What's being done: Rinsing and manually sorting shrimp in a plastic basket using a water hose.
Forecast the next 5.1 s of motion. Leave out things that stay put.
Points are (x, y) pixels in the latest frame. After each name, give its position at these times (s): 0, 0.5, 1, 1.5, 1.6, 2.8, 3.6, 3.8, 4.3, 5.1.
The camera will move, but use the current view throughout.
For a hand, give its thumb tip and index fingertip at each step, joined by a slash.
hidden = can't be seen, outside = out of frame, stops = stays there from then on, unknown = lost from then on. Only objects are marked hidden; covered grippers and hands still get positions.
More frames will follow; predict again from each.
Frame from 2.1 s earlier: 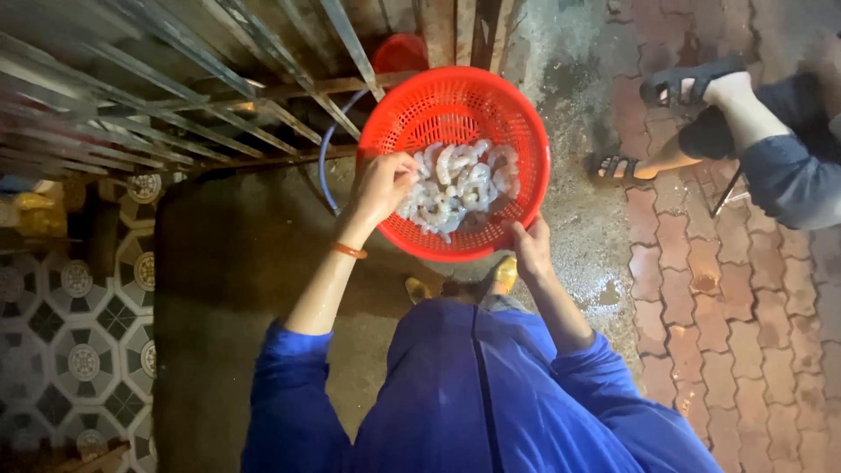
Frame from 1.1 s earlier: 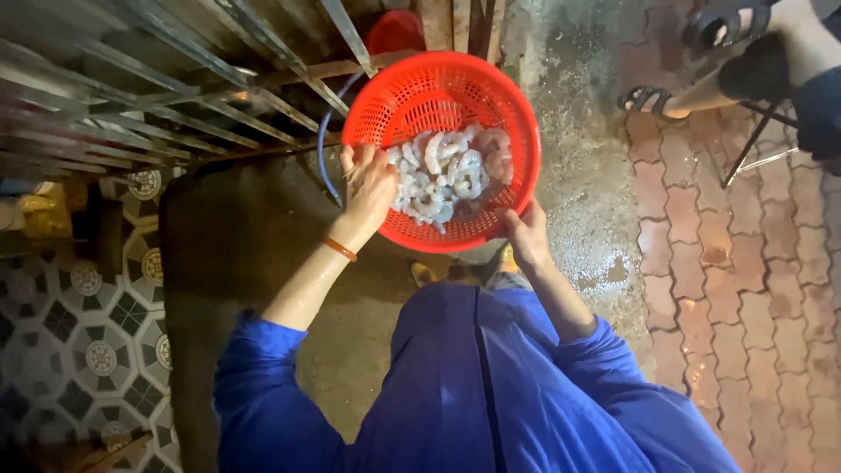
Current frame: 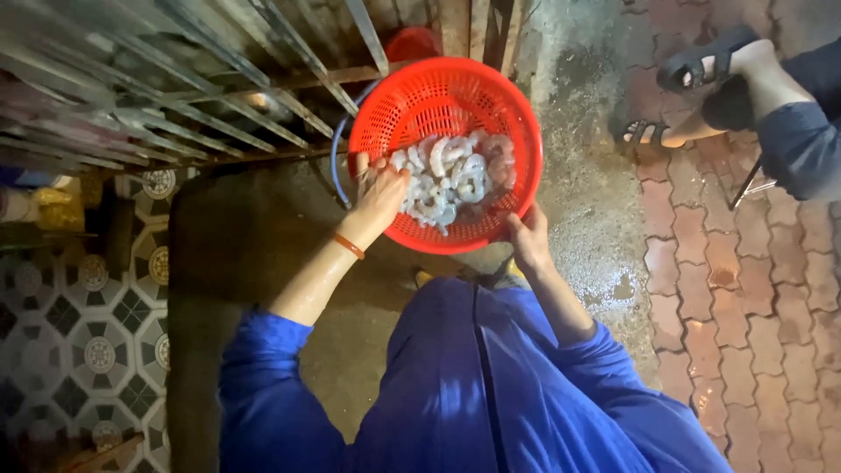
red plastic colander basket of peeled shrimp: (445, 155) (434, 172) (443, 152) (448, 154) (448, 154) (454, 154) (461, 151) (460, 152) (464, 149) (447, 152)
left hand: (398, 181)/(401, 184) (393, 178)/(398, 156) (415, 158)/(408, 150) (419, 155)/(419, 150) (417, 161)/(419, 151) (423, 157)/(414, 150) (429, 155)/(427, 145) (430, 149)/(430, 139) (369, 135)/(359, 118) (452, 165)/(446, 164)

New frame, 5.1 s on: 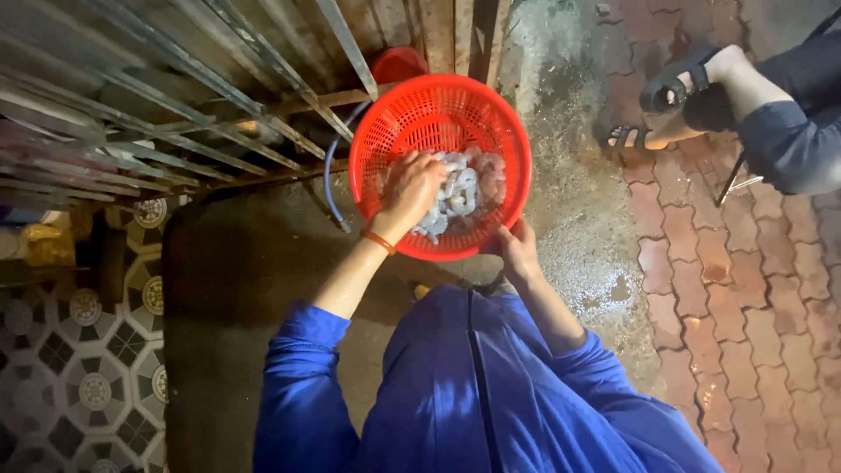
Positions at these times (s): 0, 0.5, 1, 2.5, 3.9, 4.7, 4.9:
red plastic colander basket of peeled shrimp: (440, 167) (441, 167) (445, 168) (451, 162) (510, 132) (537, 123) (535, 127)
left hand: (445, 179)/(440, 179) (421, 173)/(421, 165) (406, 177)/(403, 174) (421, 224)/(413, 214) (470, 185)/(467, 187) (506, 153)/(511, 135) (504, 152)/(495, 143)
right hand: (488, 224)/(493, 211) (488, 226)/(494, 211) (490, 230)/(494, 216) (511, 188)/(510, 174) (555, 196)/(563, 182) (583, 186)/(591, 175) (581, 189)/(587, 177)

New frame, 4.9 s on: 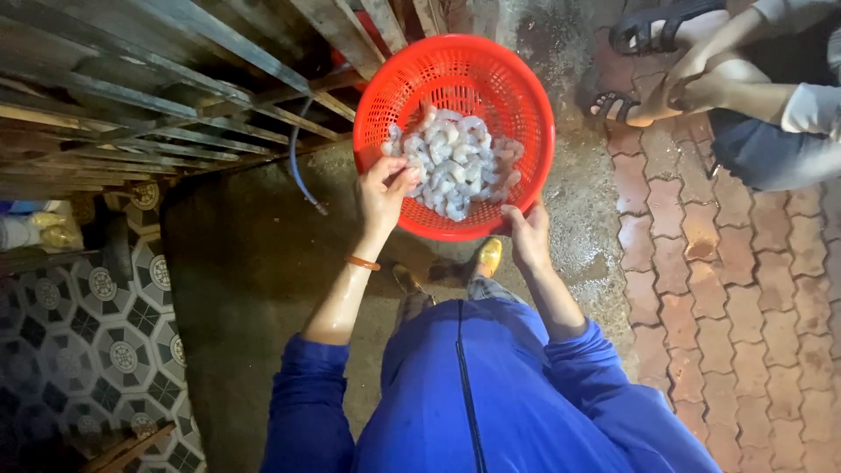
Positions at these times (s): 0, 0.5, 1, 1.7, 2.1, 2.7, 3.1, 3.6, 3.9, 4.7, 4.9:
red plastic colander basket of peeled shrimp: (455, 137) (447, 144) (433, 164) (424, 170) (436, 167) (445, 169) (446, 171) (452, 175) stops
left hand: (415, 171)/(405, 161) (433, 165)/(434, 157) (481, 170)/(480, 166) (460, 174)/(459, 174) (462, 162)/(464, 156) (461, 166)/(463, 160) (453, 169)/(457, 165) (455, 175)/(460, 167) (448, 175)/(453, 168) (423, 184)/(424, 182) (420, 186)/(421, 184)
right hand: (503, 203)/(512, 189) (498, 209)/(507, 195) (488, 226)/(494, 213) (481, 221)/(489, 200) (488, 228)/(497, 207) (499, 225)/(509, 212) (500, 227)/(510, 213) (505, 230)/(514, 215) (511, 232)/(520, 221) stops

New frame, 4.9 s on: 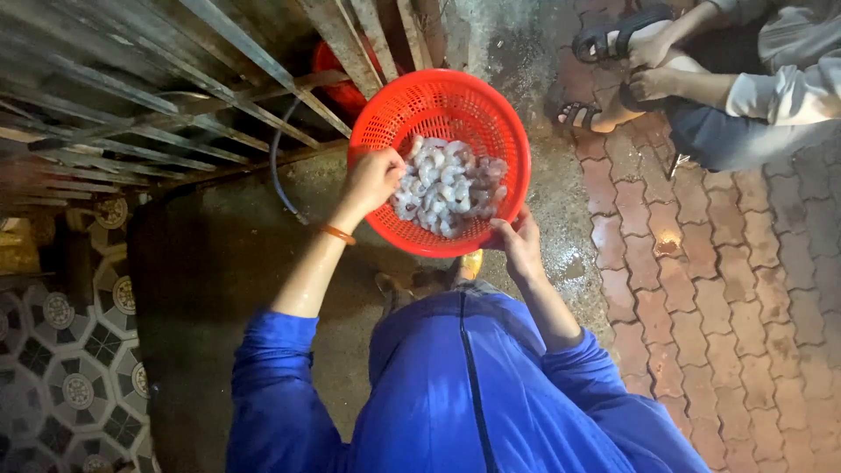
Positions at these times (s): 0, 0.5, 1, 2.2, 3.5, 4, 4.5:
red plastic colander basket of peeled shrimp: (439, 163) (439, 159) (413, 158) (400, 155) (371, 161) (362, 165) (342, 170)
left hand: (404, 176)/(405, 173) (249, 162)/(223, 147) (415, 210)/(419, 204) (411, 158)/(405, 144) unknown
right hand: (489, 216)/(499, 203) (488, 215)/(498, 201) (467, 212)/(474, 198) (461, 205)/(468, 189) (451, 189)/(460, 161) (431, 205)/(432, 178) (414, 196)/(415, 202)

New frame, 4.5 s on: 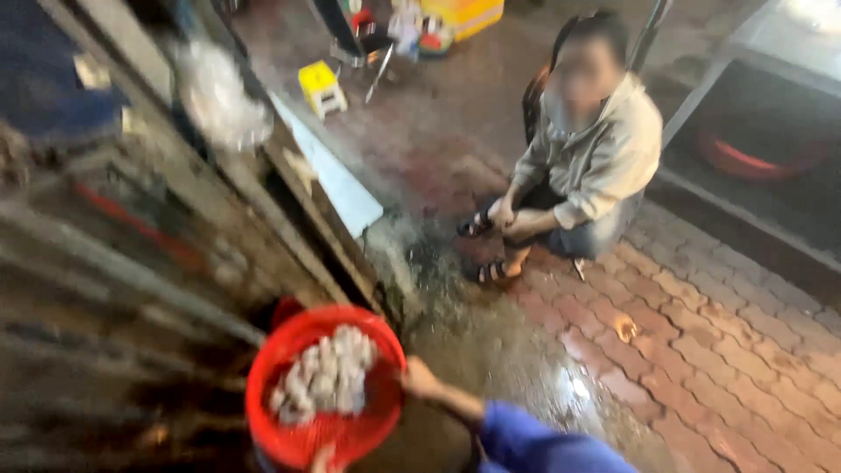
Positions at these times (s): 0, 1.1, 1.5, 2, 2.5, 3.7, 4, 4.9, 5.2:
red plastic colander basket of peeled shrimp: (326, 389) (354, 350) (345, 352) (348, 355) (343, 359) (342, 372) (340, 385) (354, 367) (345, 374)
left hand: (324, 434)/(324, 434) (312, 420)/(289, 412) (353, 375)/(348, 373) (343, 382)/(341, 387) (340, 384)/(342, 384) (333, 378)/(333, 380) (336, 378)/(335, 375) outside (300, 386)/(307, 393)
right hand: (397, 378)/(401, 383) (411, 373)/(409, 368) (405, 381)/(404, 377) (409, 385)/(407, 382) (403, 389)/(402, 386) (403, 398)/(403, 395) (404, 405)/(405, 403) (414, 394)/(414, 391) (407, 400)/(407, 395)

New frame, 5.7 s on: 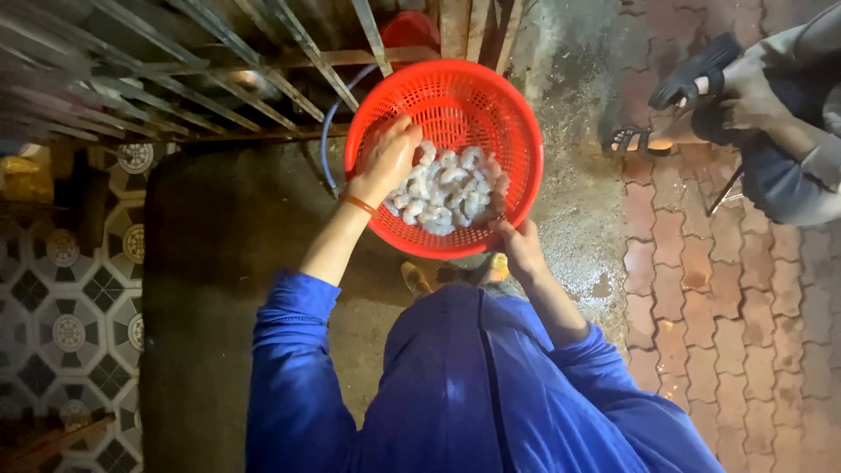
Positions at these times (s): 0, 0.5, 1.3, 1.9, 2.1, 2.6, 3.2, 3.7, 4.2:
left hand: (416, 147)/(408, 145) (426, 134)/(427, 136) (276, 142)/(262, 120) (440, 170)/(442, 172) (433, 163)/(442, 157) (432, 156)/(436, 145) (335, 154)/(325, 135) (415, 204)/(410, 206) (410, 187)/(407, 183)

